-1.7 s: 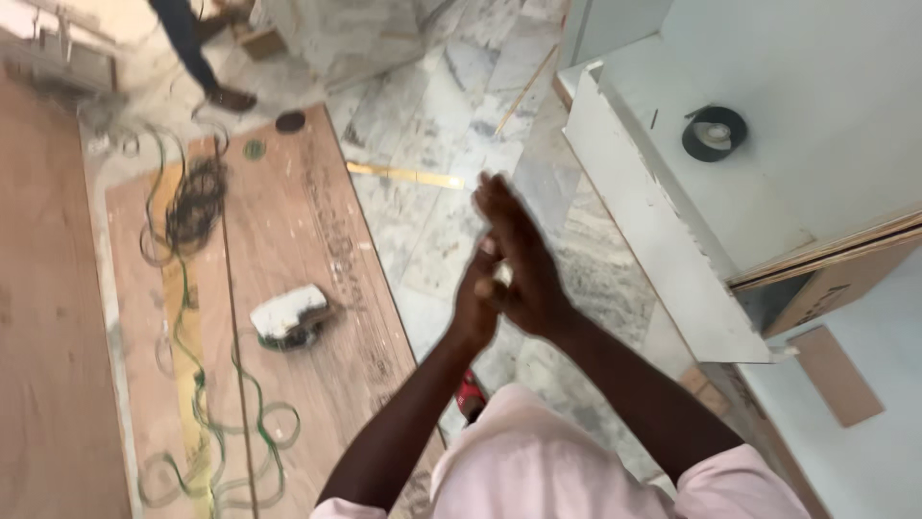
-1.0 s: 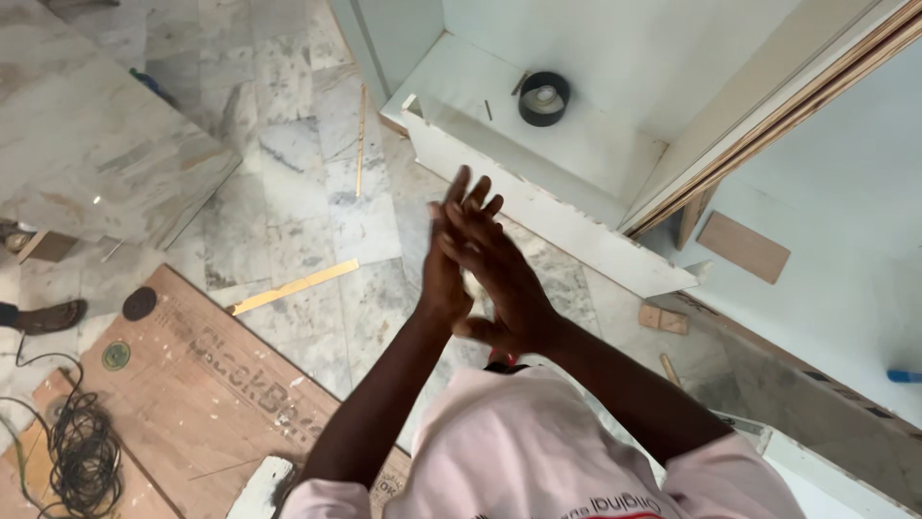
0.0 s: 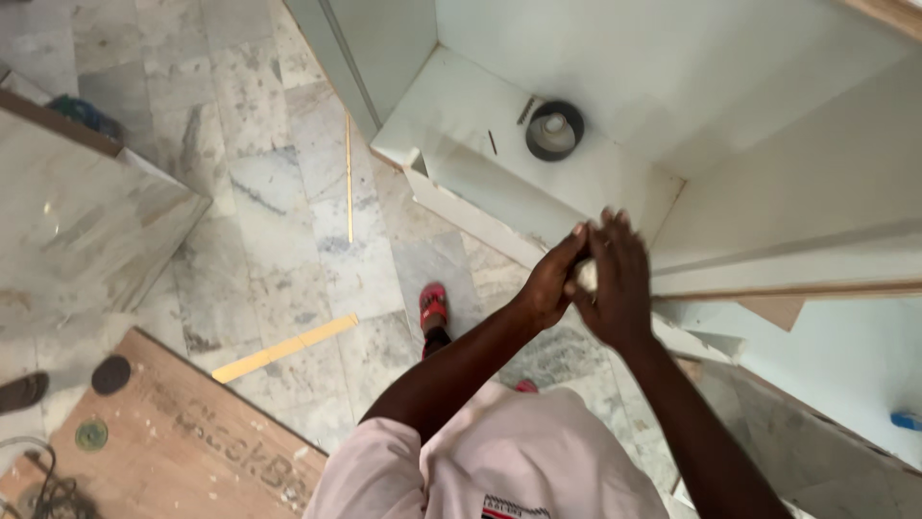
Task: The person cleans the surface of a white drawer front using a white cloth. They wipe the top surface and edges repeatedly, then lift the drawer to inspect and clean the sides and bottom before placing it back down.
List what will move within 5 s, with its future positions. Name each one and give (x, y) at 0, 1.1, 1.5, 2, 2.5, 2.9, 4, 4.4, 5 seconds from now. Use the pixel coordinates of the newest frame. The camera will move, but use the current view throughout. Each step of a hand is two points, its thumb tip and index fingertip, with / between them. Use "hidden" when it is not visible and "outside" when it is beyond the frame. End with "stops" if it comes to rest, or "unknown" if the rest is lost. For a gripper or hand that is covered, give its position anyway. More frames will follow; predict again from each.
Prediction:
white drawer with metal slide rail: (519, 234) (525, 266) (518, 272) (499, 312) (476, 344) (461, 360) (504, 513) outside (585, 396)
white crumpled wad: (586, 274) (421, 296) hidden hidden hidden hidden outside outside hidden
left hand: (578, 230)/(613, 239) (424, 270)/(428, 280) (409, 242)/(399, 201) (371, 270)/(376, 266) (369, 335)/(390, 327) (465, 428)/(481, 407) outside outside outside/(663, 499)
right hand: (567, 277)/(597, 222) (515, 276)/(527, 262) (513, 287)/(517, 284) (502, 343)/(504, 338) (525, 389)/(525, 378) (561, 416)/(563, 400) outside/(590, 505) outside (679, 498)/outside

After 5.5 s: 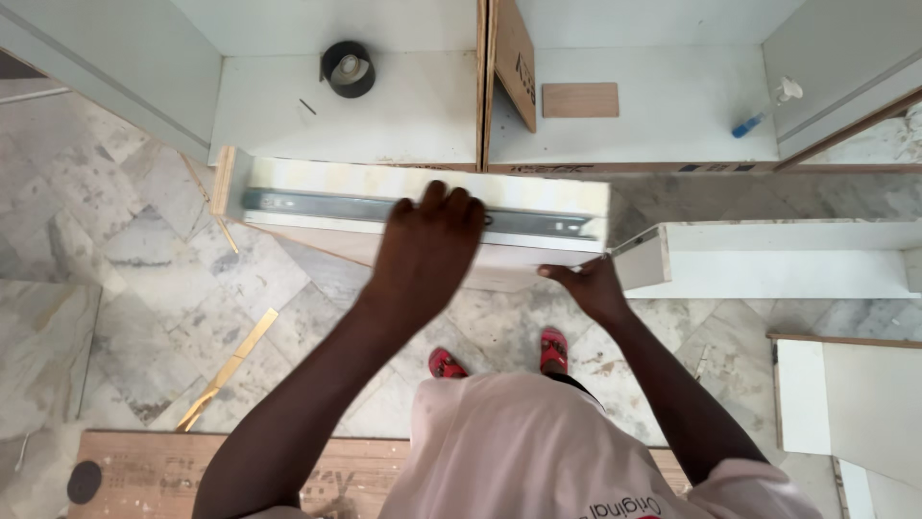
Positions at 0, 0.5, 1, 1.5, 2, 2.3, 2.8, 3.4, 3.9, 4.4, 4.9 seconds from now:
white drawer with metal slide rail: (415, 216) (440, 201) (463, 198) (465, 203) (487, 205) (487, 206) (490, 200) (501, 191) (512, 184) (501, 188) (488, 205)
white crumpled wad: hidden hidden hidden hidden hidden hidden hidden hidden (571, 166) (570, 162) (556, 141)
strip of masking tape: hidden hidden hidden (609, 219) (598, 226) (588, 223) (575, 219) (564, 215) (618, 174) (564, 114) hidden
left hand: (458, 236)/(462, 222) (465, 237)/(476, 197) (486, 223)/(493, 193) (577, 162)/(576, 161) (537, 149)/(534, 158) (541, 147)/(536, 155) (533, 137)/(530, 154) (544, 128)/(536, 144) (551, 147)/(541, 133) (595, 145)/(539, 113) (587, 147)/(561, 105)
right hand: (543, 273)/(548, 261) (648, 222)/(640, 205) (623, 213)/(620, 206) (632, 219)/(630, 216) (614, 221)/(611, 212) (603, 238)/(586, 212) (600, 221)/(607, 218) (584, 228)/(580, 219) (621, 144)/(614, 133) (561, 130)/(557, 110) (532, 114)/(518, 113)

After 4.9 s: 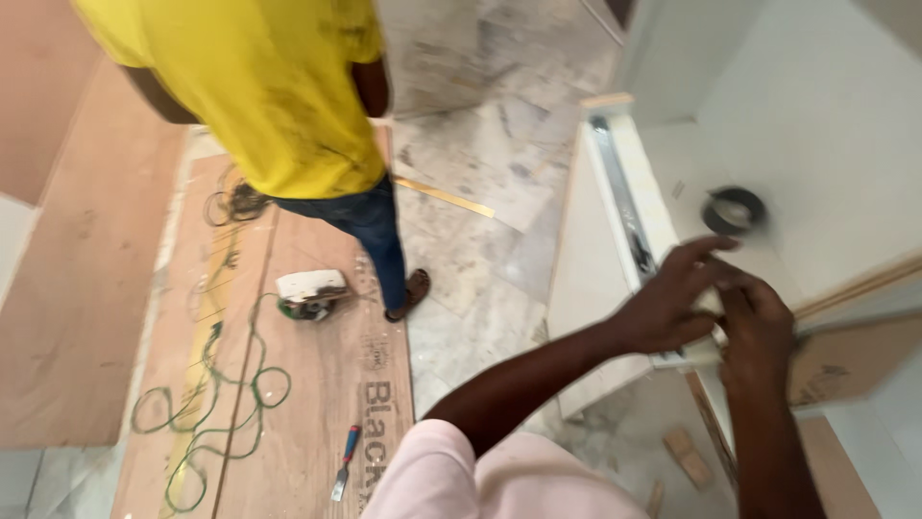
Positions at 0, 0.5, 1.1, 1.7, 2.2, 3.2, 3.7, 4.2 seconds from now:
white drawer with metal slide rail: (627, 252) (611, 248) (622, 238) (646, 215) (632, 209) (621, 206) stops
white crumpled wad: (709, 306) (693, 297) (687, 290) (651, 259) (612, 247) (608, 230) (620, 228) (616, 229)
left hand: (716, 323)/(744, 275) (693, 311)/(718, 289) (696, 292)/(705, 274) (624, 225)/(652, 239) (637, 247)/(603, 224) (630, 224)/(595, 209) (648, 225)/(607, 209) (647, 225)/(607, 209)
right hand: (725, 285)/(719, 277) (722, 275)/(701, 277) (675, 309)/(685, 281) (669, 343)/(667, 268) (654, 331)/(653, 263) (671, 296)/(653, 294) (667, 289)/(659, 288) (664, 300)/(656, 295)

